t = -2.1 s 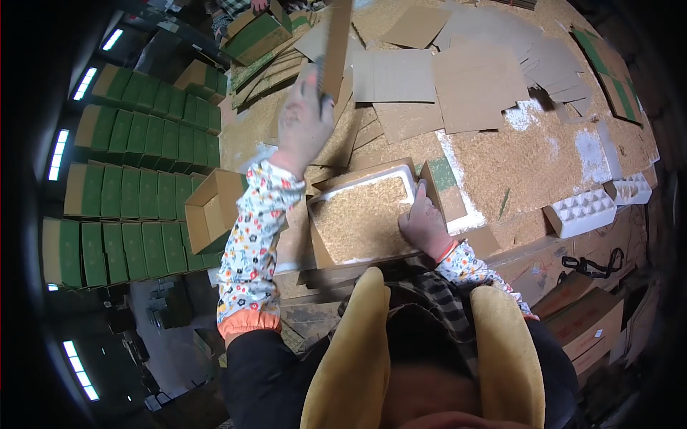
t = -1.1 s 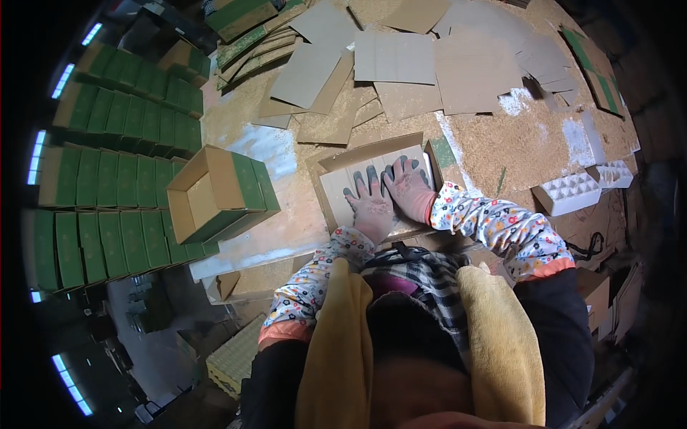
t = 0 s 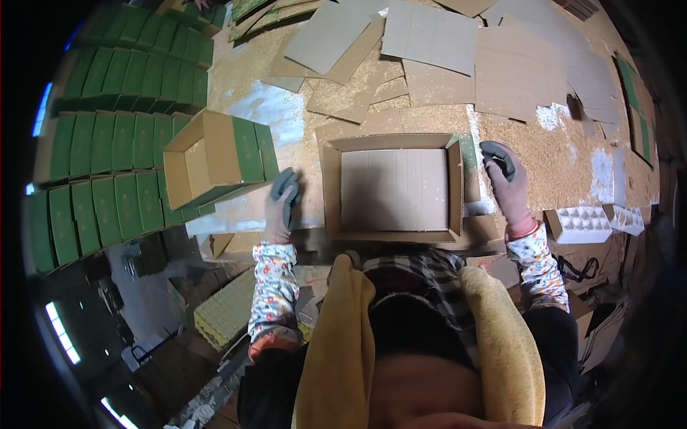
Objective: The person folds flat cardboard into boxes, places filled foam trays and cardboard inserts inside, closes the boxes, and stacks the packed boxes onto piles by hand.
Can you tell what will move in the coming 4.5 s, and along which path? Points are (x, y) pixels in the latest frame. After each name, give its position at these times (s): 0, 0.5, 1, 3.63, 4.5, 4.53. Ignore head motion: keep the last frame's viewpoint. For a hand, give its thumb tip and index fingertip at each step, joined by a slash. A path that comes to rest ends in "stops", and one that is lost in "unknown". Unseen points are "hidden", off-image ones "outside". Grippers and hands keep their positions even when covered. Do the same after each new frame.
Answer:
green and brown cardboard box: (393, 189) (373, 160) (183, 168) (189, 159) stops
green and brown cardboard box: (470, 182) (470, 182) (470, 182) (423, 154) (367, 190) (374, 185)
cardboard insert sheet: (393, 190) (358, 151) (174, 177) (171, 170) stops
left hand: (294, 186)/(294, 172) (297, 171)/(304, 163) (219, 201)/(220, 195) (350, 184)/(346, 167) (327, 159)/(316, 141) (329, 157)/(319, 141)
right hand: (490, 163)/(488, 144) (442, 153)/(434, 149) (214, 141)/(230, 124) (461, 148)/(477, 133) (598, 118)/(597, 124) (597, 120)/(594, 124)

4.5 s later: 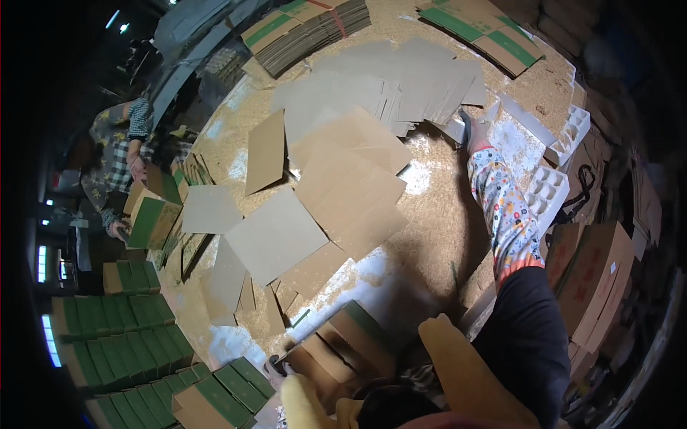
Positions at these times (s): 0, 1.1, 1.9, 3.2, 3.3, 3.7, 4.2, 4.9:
green and brown cardboard box: (338, 354) (319, 368) (314, 366) (186, 397) (176, 415) (183, 408) stops
filled white foam tray: (451, 129) (321, 352) (320, 383) hidden hidden hidden hidden hidden
cardboard insert sheet: hidden hidden (317, 356) (170, 410) outside outside stops
left hand: (286, 368)/(271, 362) (285, 340)/(277, 336) (270, 349)/(266, 343) outside outside outside/(223, 426) (311, 332)/(295, 326) (434, 218)/(433, 199)
right hand: (462, 112)/(465, 115) (361, 341)/(359, 312) (331, 378)/(317, 366) (209, 368)/(213, 365) (186, 401)/(192, 386) (221, 395)/(223, 376) (424, 250)/(430, 221) (507, 53)/(526, 64)

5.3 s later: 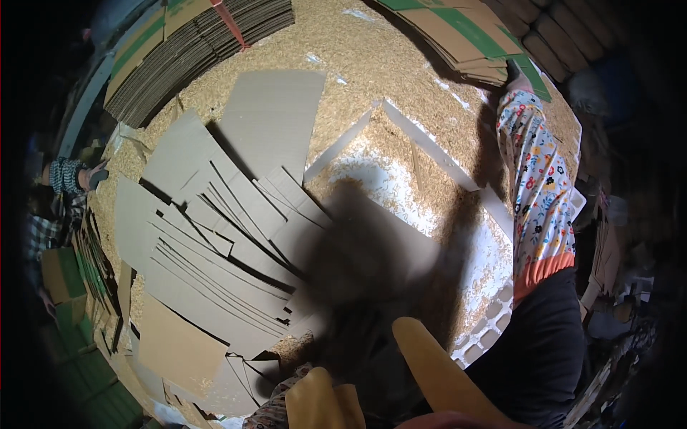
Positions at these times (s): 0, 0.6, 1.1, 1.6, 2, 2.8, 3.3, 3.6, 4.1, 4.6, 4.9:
green and brown cardboard box: (462, 32) (401, 45) outside outside outside outside outside outside outside stops
green and brown cardboard box: hidden (672, 242) outside outside stops
filled white foam tray: hidden hidden hidden hidden hidden hidden hidden hidden (543, 223) (519, 200) (464, 276)
left hand: (377, 345)/(376, 320) (371, 348)/(359, 317) outside outside outside outside outside outside outside outside outside
right hand: (495, 88)/(502, 70) (525, 182)/(514, 154) (355, 415)/(348, 398) (316, 410)/(333, 381) (352, 425)/(340, 411) outside outside/(307, 424) outside/(274, 423) (477, 220)/(486, 217) (528, 235)/(525, 223) (484, 329)/(476, 305)

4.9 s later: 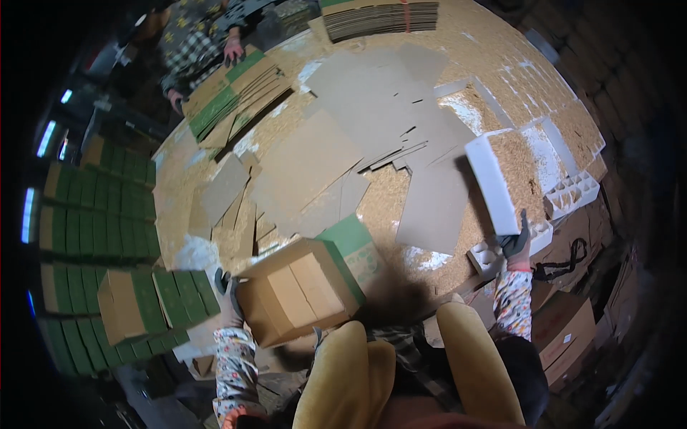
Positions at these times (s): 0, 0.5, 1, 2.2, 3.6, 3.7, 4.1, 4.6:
green and brown cardboard box: (297, 292) (308, 290) (303, 283) (302, 278) (114, 306) stops
green and brown cardboard box: (354, 263) (354, 263) (354, 263) (354, 263) (354, 263) (320, 291) (400, 253) (443, 238)
filled white foam tray: (507, 180) (302, 260) (307, 278) hidden hidden hidden hidden hidden
cardboard insert sheet: (433, 212) (433, 212) (427, 210) (311, 279) hidden hidden hidden hidden
left hand: (240, 279)/(234, 270) (241, 245)/(260, 244) (251, 265)/(246, 260) (293, 302)/(285, 274) (192, 325)/(196, 325) (234, 311)/(239, 315) (333, 262)/(319, 261) (344, 298)/(343, 274)
right hand: (516, 222)/(512, 211) (330, 275)/(335, 248) (431, 226)/(470, 212) (362, 228)/(356, 219) (257, 296)/(266, 275) (338, 282)/(354, 257) (465, 237)/(481, 219) (535, 186)/(534, 175)

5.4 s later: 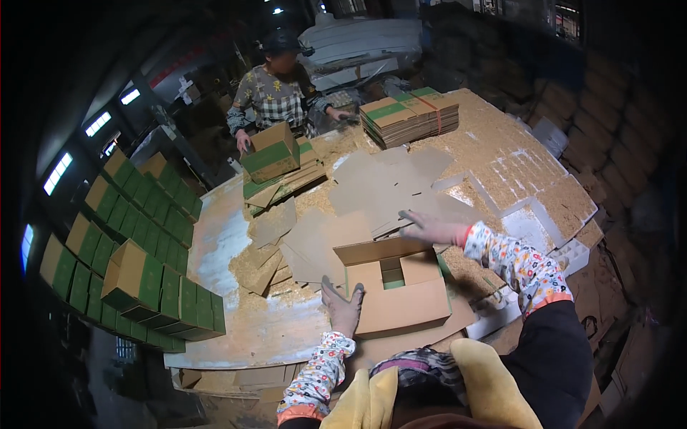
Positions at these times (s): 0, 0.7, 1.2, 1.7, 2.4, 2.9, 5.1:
green and brown cardboard box: (392, 284) (383, 286) (369, 307) (380, 279) (402, 281) (390, 275) (96, 290)
filled white foam tray: hidden (491, 181) (496, 185) (454, 212) (398, 279) (383, 277) hidden
cardboard insert sheet: hidden hidden hidden hidden (348, 236) (394, 212) (84, 297)
left hand: (364, 292)/(326, 281) (350, 278)/(330, 264) (331, 295)/(328, 267) (345, 262)/(348, 257) (342, 222)/(327, 207) (371, 249)/(372, 234) (112, 357)/(106, 361)
right hand: (411, 259)/(410, 235) (420, 263)/(432, 250) (518, 196)/(526, 204) (489, 241)/(492, 221) (437, 264)/(438, 256) (434, 227)/(450, 192) (112, 289)/(132, 270)

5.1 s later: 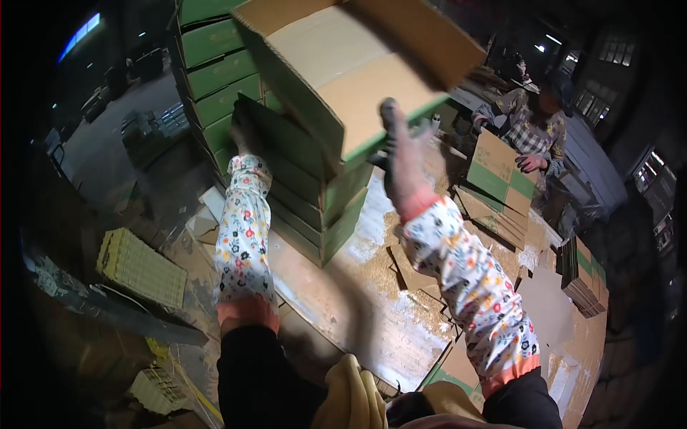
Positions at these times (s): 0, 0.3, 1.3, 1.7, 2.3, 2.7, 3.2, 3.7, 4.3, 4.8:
green and brown cardboard box: (354, 70) (403, 102) stops
green and brown cardboard box: (456, 378) (456, 378) outside outside outside (498, 425) (493, 416) (495, 412) (490, 415) (515, 412)
filled white foam tray: hidden hidden hidden hidden hidden hidden (540, 324) (532, 317) (531, 306) (535, 296)
left hand: (244, 111)/(233, 104) (308, 106)/(306, 109) (517, 370)/(494, 369) outside (488, 411)/(481, 401) (496, 377)/(507, 368) (543, 346)/(529, 327) (517, 328)/(510, 315) (533, 302)/(529, 304) (526, 294)/(528, 293)
right hand: (388, 109)/(418, 126) (402, 190)/(411, 183) outside (510, 422)/(530, 415) outside outside outside outside outside outside/(502, 426)

